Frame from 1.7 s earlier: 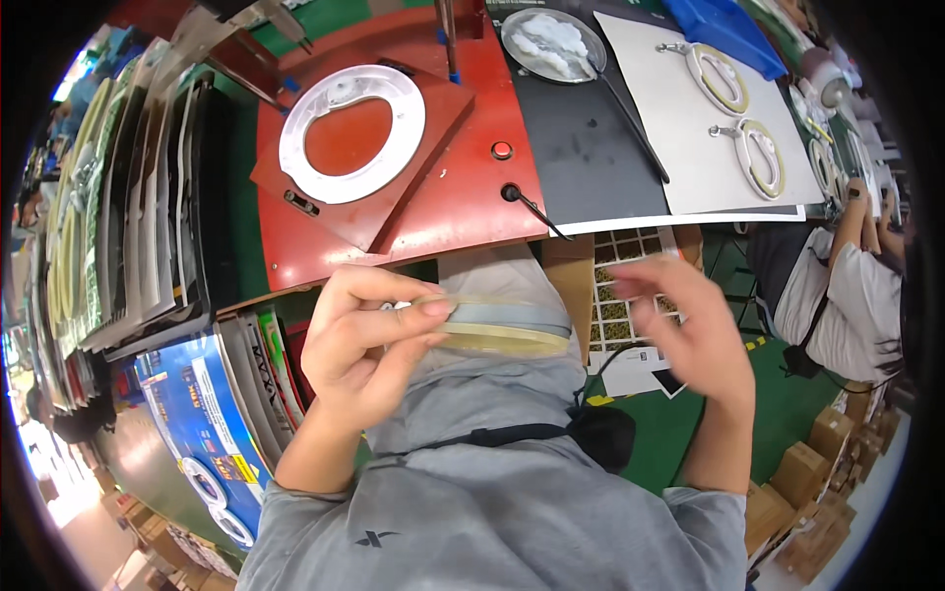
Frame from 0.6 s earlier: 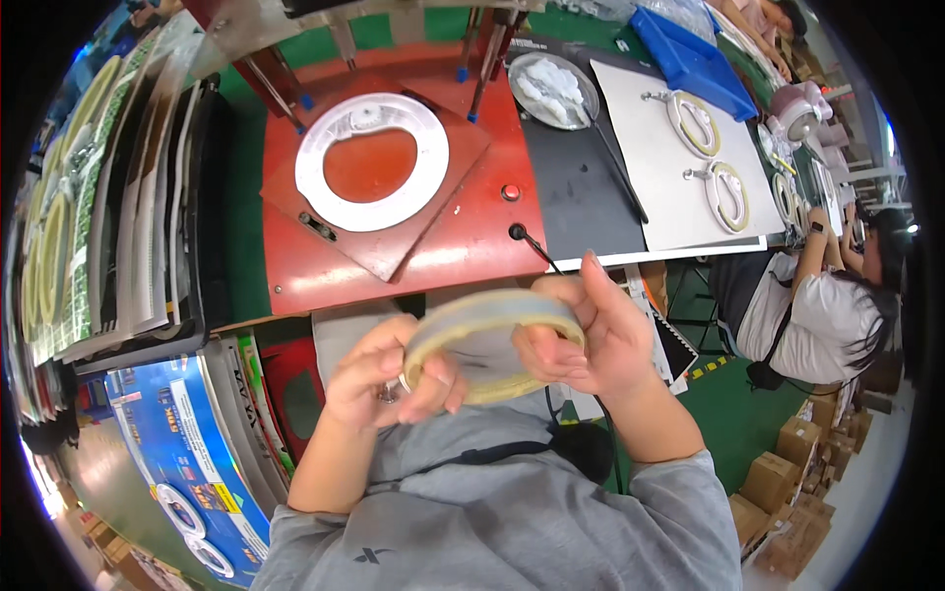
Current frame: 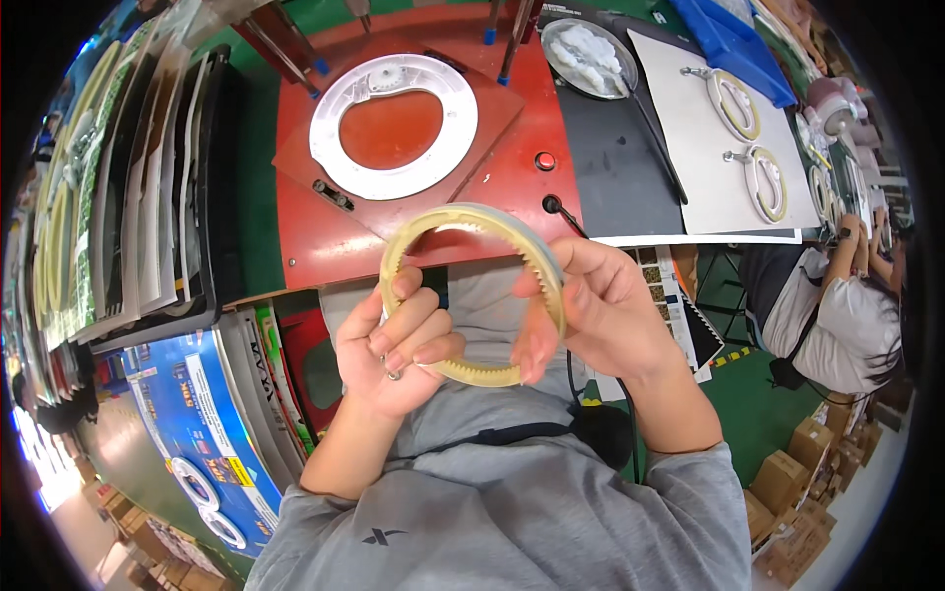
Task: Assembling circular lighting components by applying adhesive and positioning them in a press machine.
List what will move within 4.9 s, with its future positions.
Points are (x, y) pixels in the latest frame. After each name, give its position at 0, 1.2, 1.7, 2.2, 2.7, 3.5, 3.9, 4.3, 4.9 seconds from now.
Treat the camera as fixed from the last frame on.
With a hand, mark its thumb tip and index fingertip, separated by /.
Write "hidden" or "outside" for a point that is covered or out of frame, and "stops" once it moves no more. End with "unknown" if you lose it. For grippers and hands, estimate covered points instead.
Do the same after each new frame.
yellowish toothed ring with grey band: (472, 295) (522, 286) (501, 273) (496, 274) (497, 277) (542, 304) (539, 342) (528, 357) (484, 346)
black applicator brush: (657, 143) (657, 143) (656, 123) (640, 73) (664, 91) (643, 221) (561, 249) (629, 290) (685, 120)
left hand: (374, 285)/(388, 288) (450, 333)/(437, 290) (430, 310)/(422, 272) (427, 306)/(420, 268) (431, 309)/(420, 269) (386, 280)/(413, 238) (389, 305)/(415, 270) (417, 326)/(430, 295) (382, 343)/(388, 325)
right hand: (591, 276)/(506, 291) (598, 231)/(573, 254) (665, 153)/(675, 151) (658, 93)/(658, 84) (677, 113)/(679, 103) (687, 261)/(680, 227) (652, 269)/(634, 242) (727, 352)/(719, 295) (732, 162)/(707, 144)

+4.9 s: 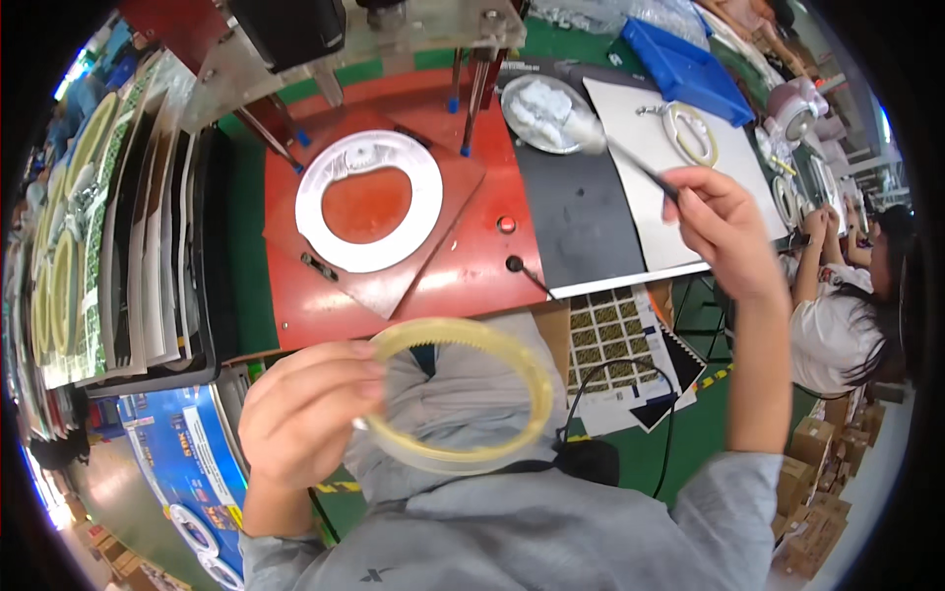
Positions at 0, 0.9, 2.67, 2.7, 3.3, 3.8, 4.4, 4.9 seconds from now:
yellowish toothed ring with grey band: (458, 394) (392, 252) (375, 160) (378, 158) (381, 153) (383, 155) (357, 177) (357, 177)
black applicator brush: (635, 163) (611, 185) stops
left hand: (368, 396)/(372, 381) (320, 274)/(311, 248) (397, 199)/(377, 157) (399, 199)/(378, 158) (414, 196)/(390, 160) (429, 191)/(388, 148) (281, 285)/(262, 255) (278, 276)/(265, 248)
right hand: (682, 195)/(658, 181) (400, 325)/(391, 290) unknown

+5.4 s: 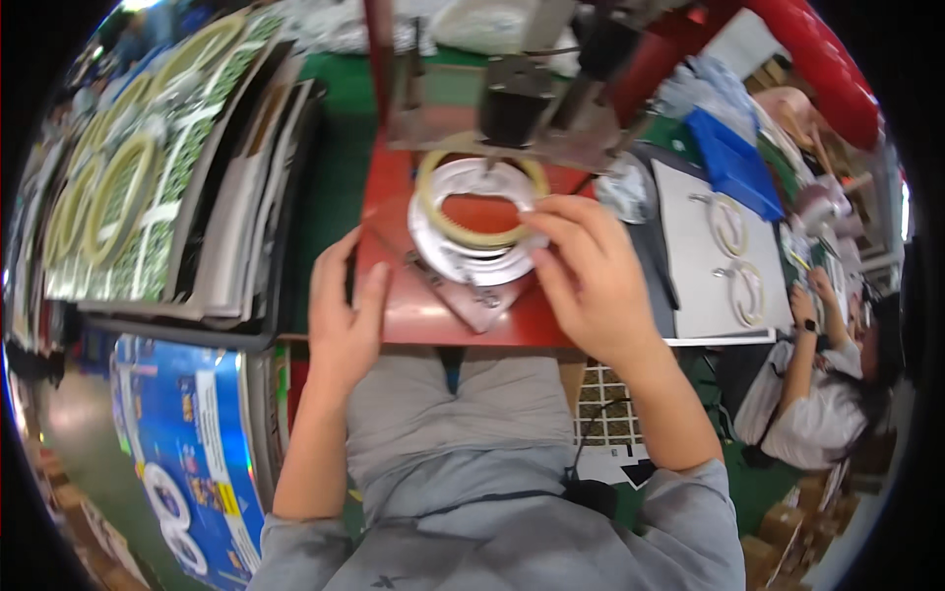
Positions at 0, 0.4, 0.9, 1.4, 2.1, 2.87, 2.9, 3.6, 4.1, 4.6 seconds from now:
yellowish toothed ring with grey band: (483, 192) (479, 191) (476, 194) (480, 195) (483, 195) (486, 213) (485, 213) (484, 216) (477, 225) (482, 225)
left hand: (379, 269)/(360, 235) (462, 265)/(459, 245) (459, 267)/(463, 257) (432, 271)/(432, 261) (426, 297)/(440, 275) (423, 296)/(432, 261) (423, 295)/(430, 260) (430, 220)/(434, 196) (426, 211)/(435, 188) (431, 213)/(435, 193)
right hand: (542, 255)/(536, 221) (523, 248)/(511, 222) (522, 246)/(502, 227) (502, 250)/(487, 229) (502, 254)/(496, 228) (481, 281)/(472, 252) (479, 281)/(470, 253) (481, 280)/(466, 256) (495, 224)/(517, 167) (487, 228)/(514, 172)

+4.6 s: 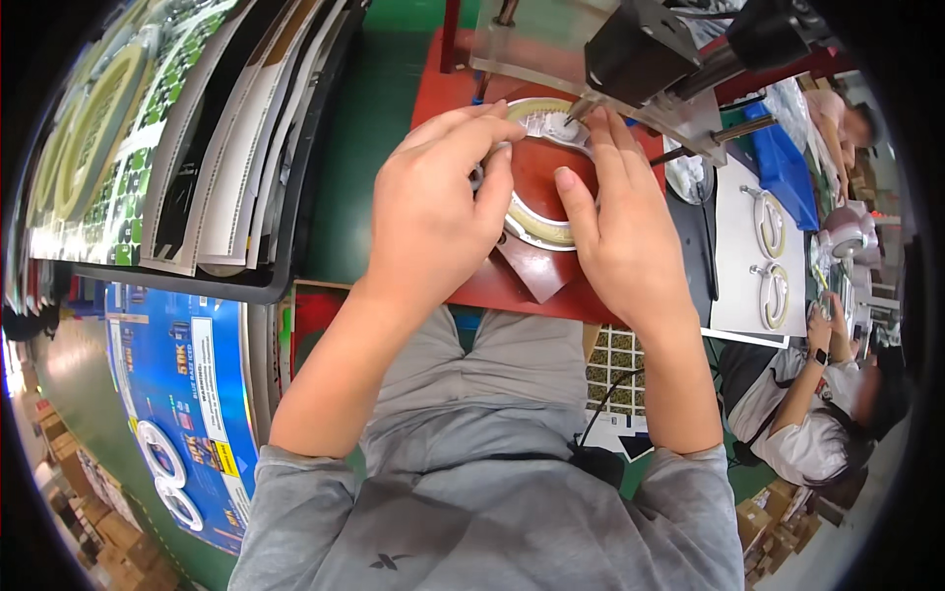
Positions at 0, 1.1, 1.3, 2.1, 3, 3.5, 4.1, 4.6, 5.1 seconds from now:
yellowish toothed ring with grey band: (551, 171) (550, 161) (543, 163) (625, 300) (783, 303) hidden hidden (801, 309) (801, 309)
white plastic ring housing: (549, 177) (549, 165) (540, 166) (619, 303) (782, 305) hidden hidden (801, 310) (801, 310)
white plastic ring housing: (160, 454) (160, 454) (160, 454) (160, 454) (160, 454) (160, 454) (157, 470) (201, 404) (566, 162)
left hand: (502, 148)/(510, 126) (499, 140)/(474, 114) (491, 145)/(452, 117) (570, 355)/(557, 287) (536, 384)/(529, 377) (537, 385)/(527, 379) (157, 405)/(140, 405) (190, 414)/(167, 377) (587, 240)/(612, 206)

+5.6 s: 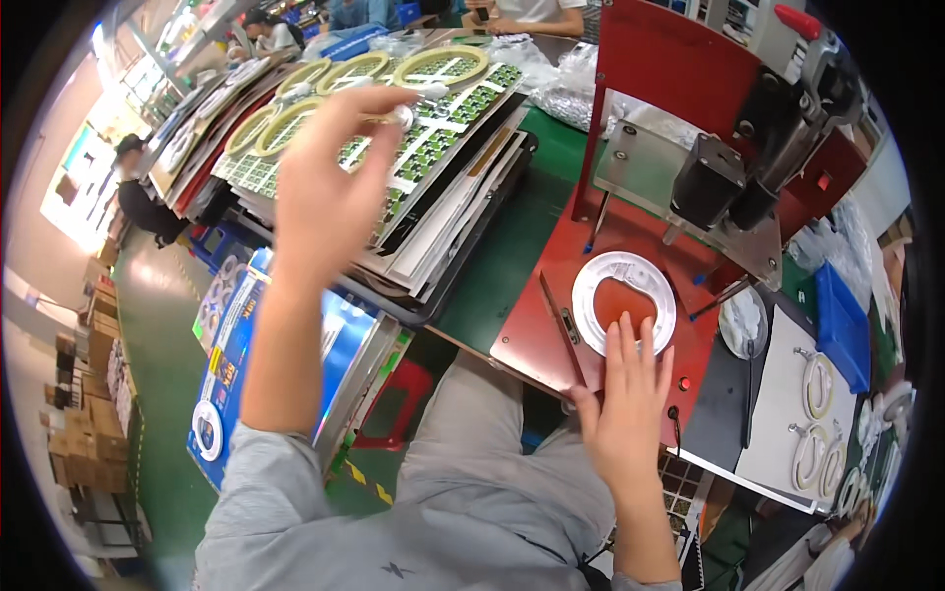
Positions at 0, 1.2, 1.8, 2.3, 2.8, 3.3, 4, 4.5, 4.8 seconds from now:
black applicator brush: (749, 396) (749, 396) (749, 396) (749, 396) (749, 396) (768, 361) (773, 358) (732, 429) (670, 425)
yellowish toothed ring with grey band: (332, 130) (493, 399) (573, 430) (623, 436) (605, 408) (598, 410) (595, 414) (633, 447) (623, 463)
left hand: (390, 127)/(407, 94) (471, 366)/(473, 357) (513, 416)/(530, 390) (555, 432)/(579, 395) (548, 404)/(571, 372) (548, 405)/(567, 375) (545, 406)/(565, 377) (574, 391)/(617, 367) (567, 395)/(608, 379)
right hand: (577, 388)/(616, 329) (589, 399)/(542, 450) (657, 422)/(635, 474) (703, 422)/(667, 472) (765, 393)/(765, 390) (764, 379)/(768, 382) (778, 384)/(775, 382) (737, 460)/(741, 436) (698, 464)/(706, 433)

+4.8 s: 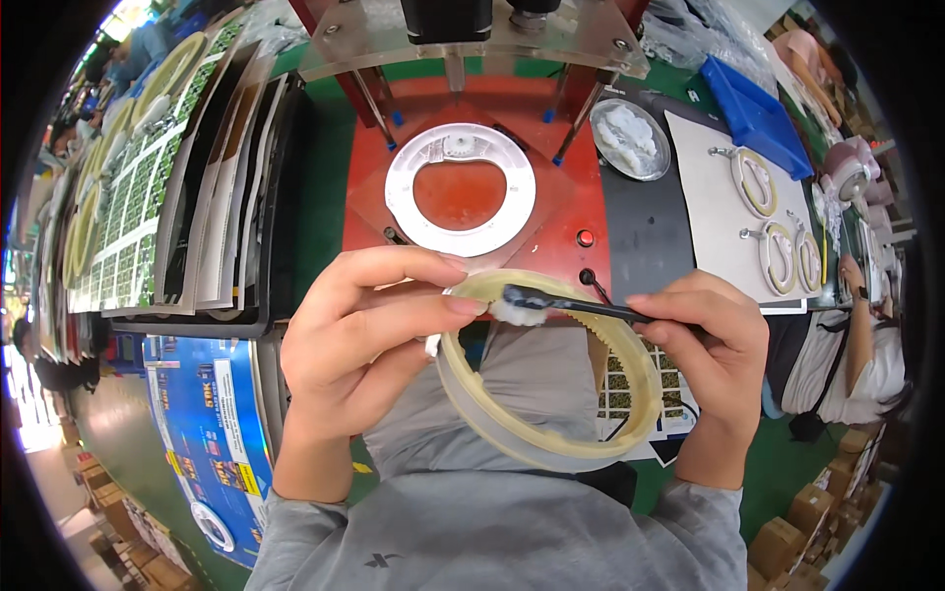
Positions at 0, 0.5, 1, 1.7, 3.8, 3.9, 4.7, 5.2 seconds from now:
black applicator brush: (583, 306) (625, 354) (637, 433) (673, 207) (662, 225) stops
yellowish toothed ring with grey band: (549, 371) (535, 405) (524, 419) (446, 307) (492, 160) (522, 137) (490, 162) (485, 167)
left hand: (428, 333)/(455, 298) (432, 372)/(452, 348) (461, 447)/(495, 442) (373, 346)/(362, 304) (480, 210)/(461, 169) (476, 178)/(453, 146) (463, 204)/(453, 161) (373, 231)/(356, 198)
right hand: (645, 335)/(637, 297) (713, 392)/(700, 355) (695, 409)/(676, 399) (682, 230)/(687, 220) unknown

